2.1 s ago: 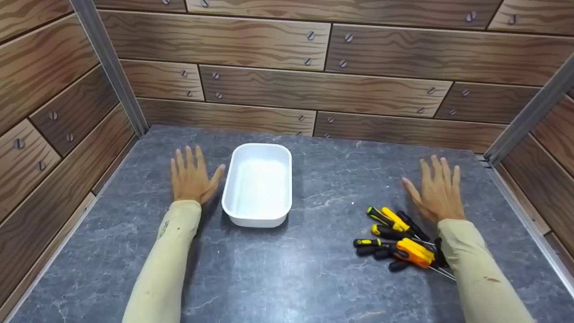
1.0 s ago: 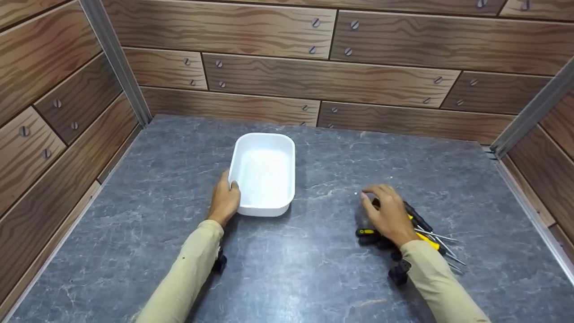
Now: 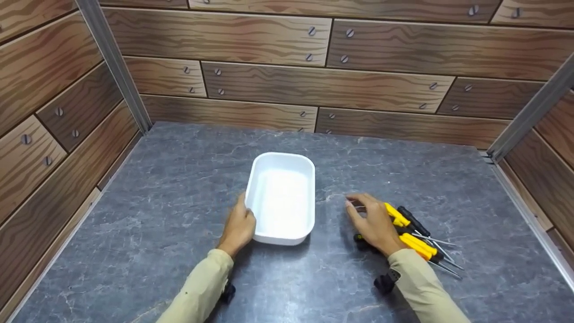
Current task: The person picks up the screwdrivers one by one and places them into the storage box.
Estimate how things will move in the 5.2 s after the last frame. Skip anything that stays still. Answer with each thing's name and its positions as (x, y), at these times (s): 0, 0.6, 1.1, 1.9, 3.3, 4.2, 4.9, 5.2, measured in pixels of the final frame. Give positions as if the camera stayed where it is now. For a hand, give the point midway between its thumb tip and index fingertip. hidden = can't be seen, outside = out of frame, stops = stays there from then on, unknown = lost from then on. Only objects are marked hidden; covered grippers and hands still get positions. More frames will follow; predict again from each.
white plastic storage box: (281, 197) (299, 215) (301, 221) stops
orange and black screwdriver: (416, 249) (416, 249) (416, 249) (416, 249) (409, 251) (384, 216) (287, 233) (284, 240)
left hand: (258, 201) (272, 220) (280, 226) (297, 245) stops
right hand: (352, 203) (339, 205) (338, 213) (337, 216) (418, 258) (393, 225) (300, 227) (292, 235)

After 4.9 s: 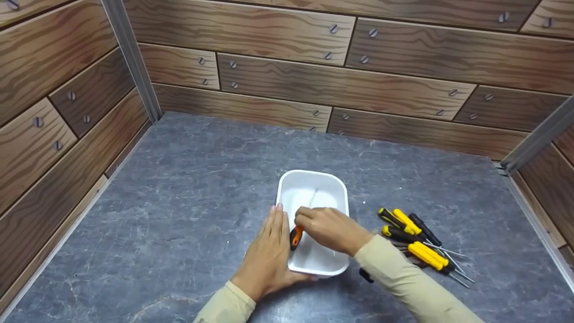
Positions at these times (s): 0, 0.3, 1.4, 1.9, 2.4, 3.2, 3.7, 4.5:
yellow screwdriver with black collar: (430, 257) (430, 257) (430, 257) (430, 257) (429, 258) (428, 259) (429, 259) (398, 232)
right hand: (310, 228) (301, 236) (294, 242) (295, 239) (375, 216) (433, 265) (435, 266) (407, 241)

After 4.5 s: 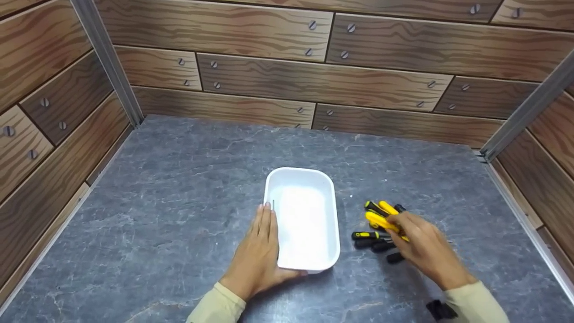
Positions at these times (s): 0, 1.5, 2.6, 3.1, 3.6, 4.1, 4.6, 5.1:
yellow screwdriver with black collar: (383, 223) (282, 250) (280, 249) (280, 243) stops
yellow screwdriver with black collar: (418, 241) (418, 241) (418, 241) (418, 241) (418, 241) (418, 241) (417, 238) (383, 223)
right hand: (392, 231) (294, 245) (291, 248) (320, 224) (410, 229) (423, 246) (425, 244) (390, 226)

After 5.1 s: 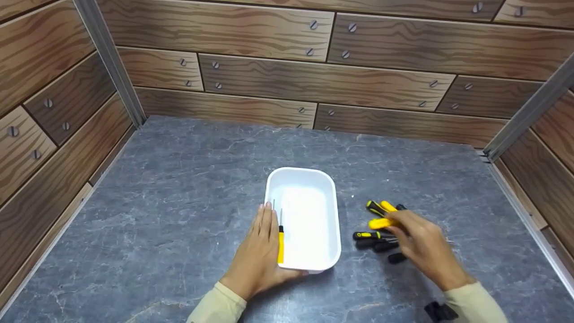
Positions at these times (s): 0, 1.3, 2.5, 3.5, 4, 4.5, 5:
yellow screwdriver with black collar: (384, 223) (290, 247) stops
black screwdriver: (402, 208) (402, 208) (402, 208) (410, 216) (413, 212) (415, 201) (396, 187)
right hand: (391, 226) (301, 244) (335, 216) (423, 226) (423, 224) (424, 213) (406, 197)

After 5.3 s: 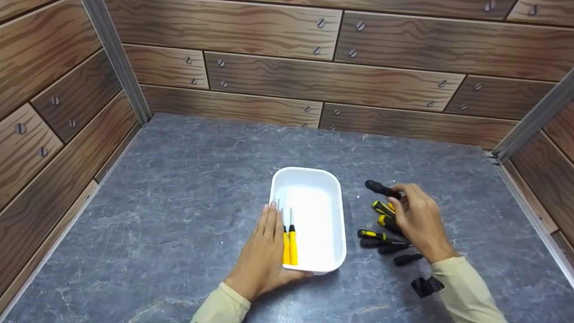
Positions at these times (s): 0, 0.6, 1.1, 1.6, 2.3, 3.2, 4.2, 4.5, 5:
black screwdriver: (384, 189) (328, 216) (308, 245) (302, 247) stops
yellow screwdriver with black collar: (404, 215) (404, 215) (404, 215) (404, 215) (404, 215) (404, 214) (394, 190) (362, 197) (318, 232)
right hand: (396, 197) (345, 211) (318, 236) (310, 240) (333, 219) (417, 224) (406, 201) (377, 198) (333, 218)

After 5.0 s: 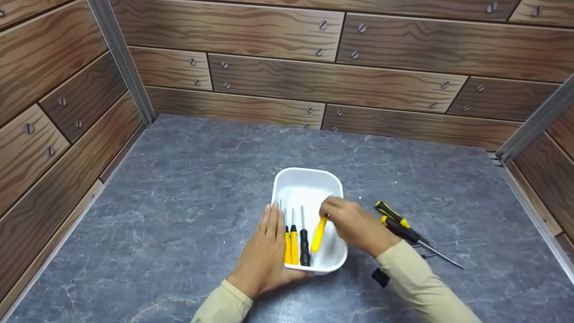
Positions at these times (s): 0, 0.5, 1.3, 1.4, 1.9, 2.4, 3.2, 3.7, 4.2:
yellow screwdriver with black collar: (319, 231) (314, 245) stops
black and yellow striped screwdriver: (392, 214) (392, 214) (392, 214) (392, 214) (392, 214) (392, 213) (392, 201) (363, 197) (327, 230)
right hand: (334, 218) (328, 234) (323, 232) (326, 225) (390, 203) (406, 221) (406, 212) (378, 200) (341, 222)

